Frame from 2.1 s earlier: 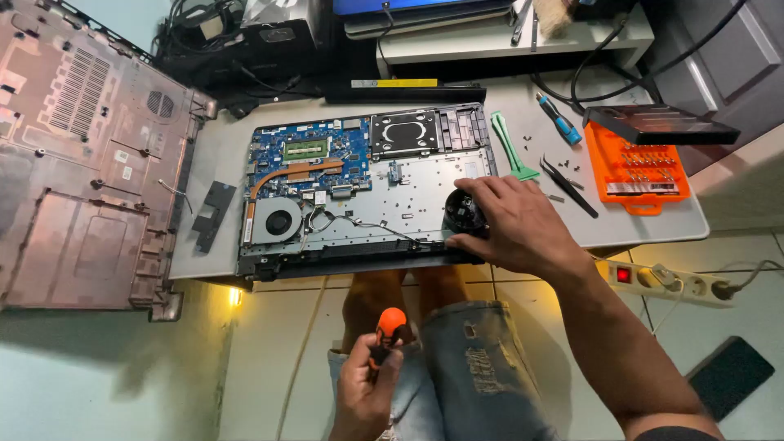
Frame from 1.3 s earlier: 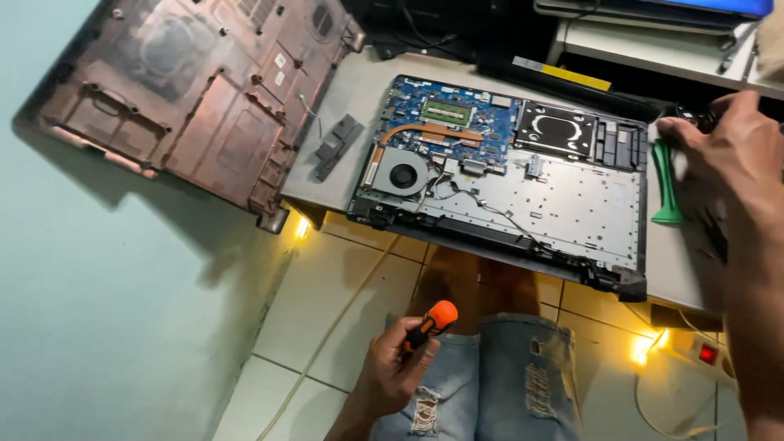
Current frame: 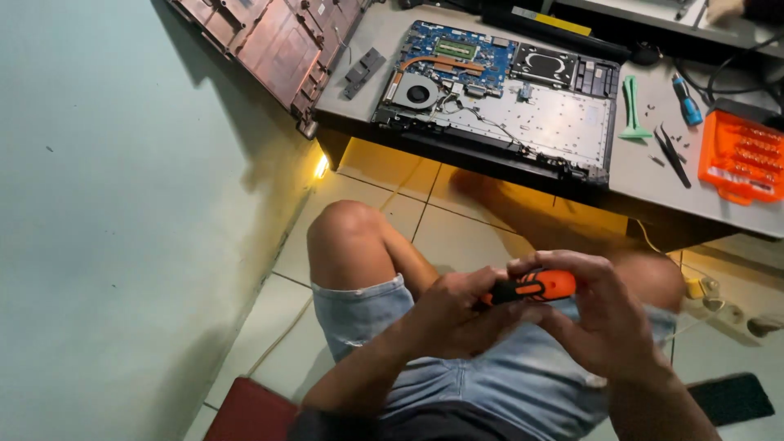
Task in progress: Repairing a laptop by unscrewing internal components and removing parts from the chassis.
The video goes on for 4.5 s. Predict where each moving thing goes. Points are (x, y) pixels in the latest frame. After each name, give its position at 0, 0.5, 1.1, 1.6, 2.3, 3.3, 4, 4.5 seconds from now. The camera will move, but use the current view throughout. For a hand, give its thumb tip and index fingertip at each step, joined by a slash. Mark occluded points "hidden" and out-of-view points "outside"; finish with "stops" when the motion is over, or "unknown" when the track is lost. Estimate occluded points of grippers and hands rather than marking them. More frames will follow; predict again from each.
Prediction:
orange and black screwdriver: (527, 288) (529, 90) (476, 52) (462, 25) (432, 16) (421, 25) (418, 33) (422, 33)
left hand: (516, 308)/(520, 288) (400, 55)/(387, 39) (388, 73)/(385, 55) (389, 69)/(391, 60) (390, 76)/(395, 68) (388, 75)/(396, 71) (386, 77)/(395, 66) (384, 80)/(396, 70)
right hand: (528, 320)/(544, 259) (533, 93)/(565, 57) (480, 56)/(501, 27) (466, 34)/outside (437, 22)/outside (427, 28)/outside (424, 40)/(432, 7) (430, 38)/(439, 10)

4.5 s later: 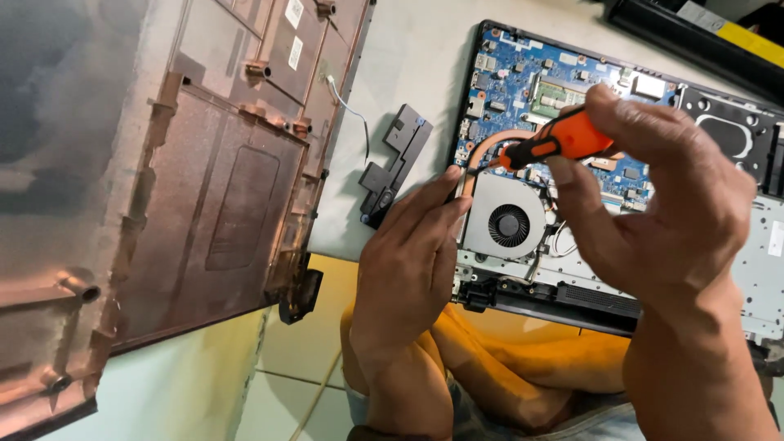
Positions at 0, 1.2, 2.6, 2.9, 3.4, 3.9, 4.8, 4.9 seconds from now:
orange and black screwdriver: (546, 143) (622, 251) (601, 270) (613, 266) outside outside outside outside
left hand: (451, 229)/(471, 197) (473, 231)/(467, 187) (473, 231)/(464, 193) (474, 232)/(465, 194) (467, 235)/(460, 195) (450, 221)/(454, 192) (565, 328)/(562, 307) (578, 336)/(568, 307)
right hand: (563, 160)/(604, 107) (617, 265)/(698, 235) (629, 290)/(656, 252) (628, 284)/(669, 239) outside outside outside outside

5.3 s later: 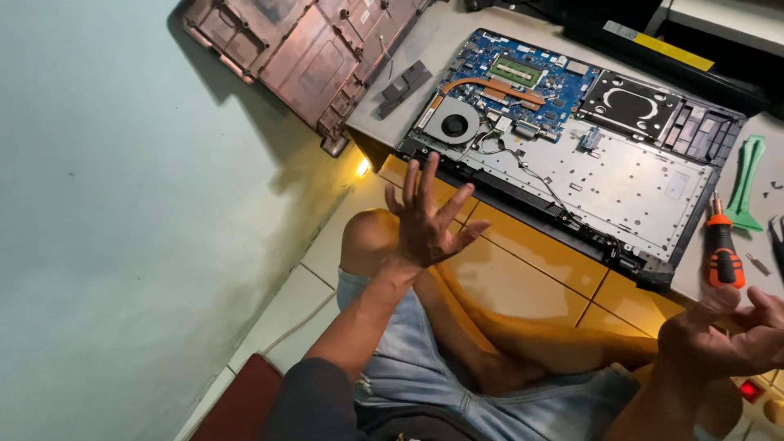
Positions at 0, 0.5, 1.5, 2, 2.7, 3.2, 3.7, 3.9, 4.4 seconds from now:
black laptop speaker module with wire: (403, 88) (403, 88) (403, 88) (403, 88) (397, 80) (515, 203) (590, 305) (584, 300) (578, 298)
left hand: (488, 226)/(473, 188) (456, 199)/(443, 167) (604, 298)/(598, 252) (485, 214)/(481, 195) (391, 95)/(373, 92) (468, 207)/(466, 201) (552, 293)/(553, 299) (551, 286)/(554, 288) (546, 307)/(543, 278)
right hand: (736, 291)/(755, 293) (777, 288)/(779, 288) (759, 299)/(751, 296) (751, 298)/(747, 299) (750, 293)/(746, 298) (768, 299)/outside (638, 342)/(657, 291) (623, 331)/(643, 295) (627, 317)/(634, 315)

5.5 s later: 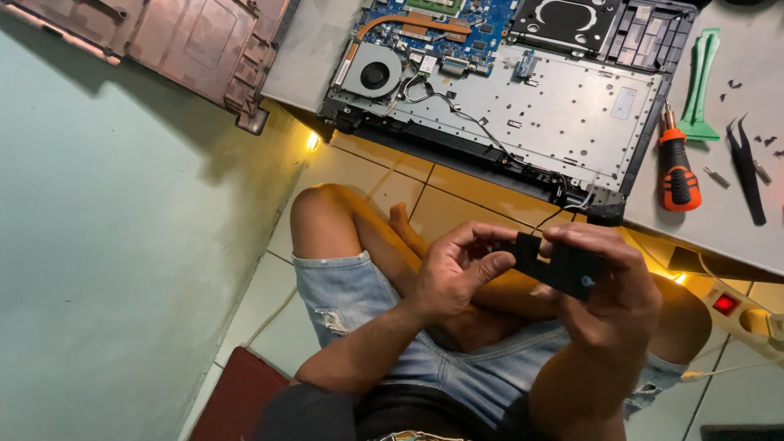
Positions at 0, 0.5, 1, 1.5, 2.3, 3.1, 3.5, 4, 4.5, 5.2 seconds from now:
black laptop speaker module with wire: (549, 262) (522, 241) (522, 242) (525, 243) (521, 245) (507, 240) (514, 243) (548, 241) (561, 244) (567, 238)
left hand: (510, 260)/(515, 237) (487, 252)/(483, 237) (466, 237)/(466, 226) (454, 231)/(467, 226) (460, 241)/(466, 229) (452, 237)/(457, 231) (445, 218)/(457, 216) (446, 136)/(448, 115) (441, 131)/(441, 98) (440, 109)/(446, 103)
right hand: (542, 285)/(574, 242) (509, 255)/(545, 225) (527, 258)/(570, 227) (536, 258)/(577, 232) (533, 260)/(564, 236) (522, 258)/(551, 231) (532, 263)/(565, 236) (561, 261)/(601, 239) (574, 263)/(611, 240) (579, 258)/(622, 239)

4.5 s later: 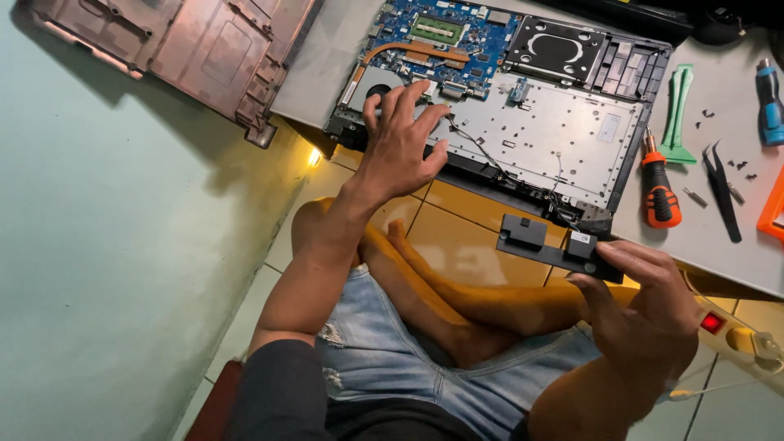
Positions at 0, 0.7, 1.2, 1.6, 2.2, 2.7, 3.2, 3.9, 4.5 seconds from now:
black laptop speaker module with wire: (559, 250) (565, 246) (578, 244) (622, 257) (687, 275) (579, 262) (438, 219) (441, 197) (448, 170)
left hand: (443, 146)/(443, 115) (442, 126)/(448, 121) (459, 122)/(458, 123) (579, 101)/(571, 96) outside (398, 99)/(420, 81) (432, 123)/(422, 125) (439, 120)/(434, 119) (437, 117)/(433, 120)
right hand: (570, 270)/(606, 249) (575, 266)/(615, 247) (586, 268)/(629, 247) (632, 286)/(681, 267) (704, 307)/(745, 292) (590, 288)/(629, 266) (447, 237)/(468, 217) (454, 211)/(468, 192) (464, 187)/(475, 169)

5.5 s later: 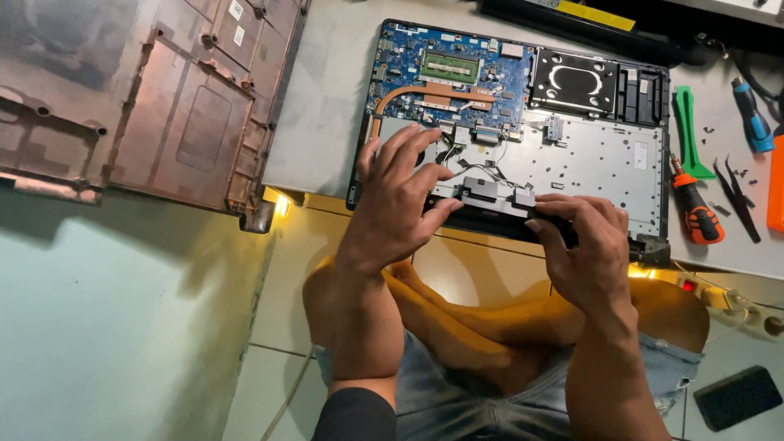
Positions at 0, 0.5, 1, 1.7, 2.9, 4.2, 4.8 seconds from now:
left hand: (460, 202)/(447, 177) (464, 207)/(454, 184) (463, 209)/(454, 178) (465, 206)/(459, 177) (459, 211)/(458, 175) (481, 202)/(477, 182) (479, 194)/(476, 181)
right hand: (536, 215)/(538, 205) (527, 215)/(531, 203) (539, 236)/(558, 205) (540, 225)/(548, 208) (515, 242)/(541, 207) (511, 249)/(533, 213) (511, 250)/(533, 214)

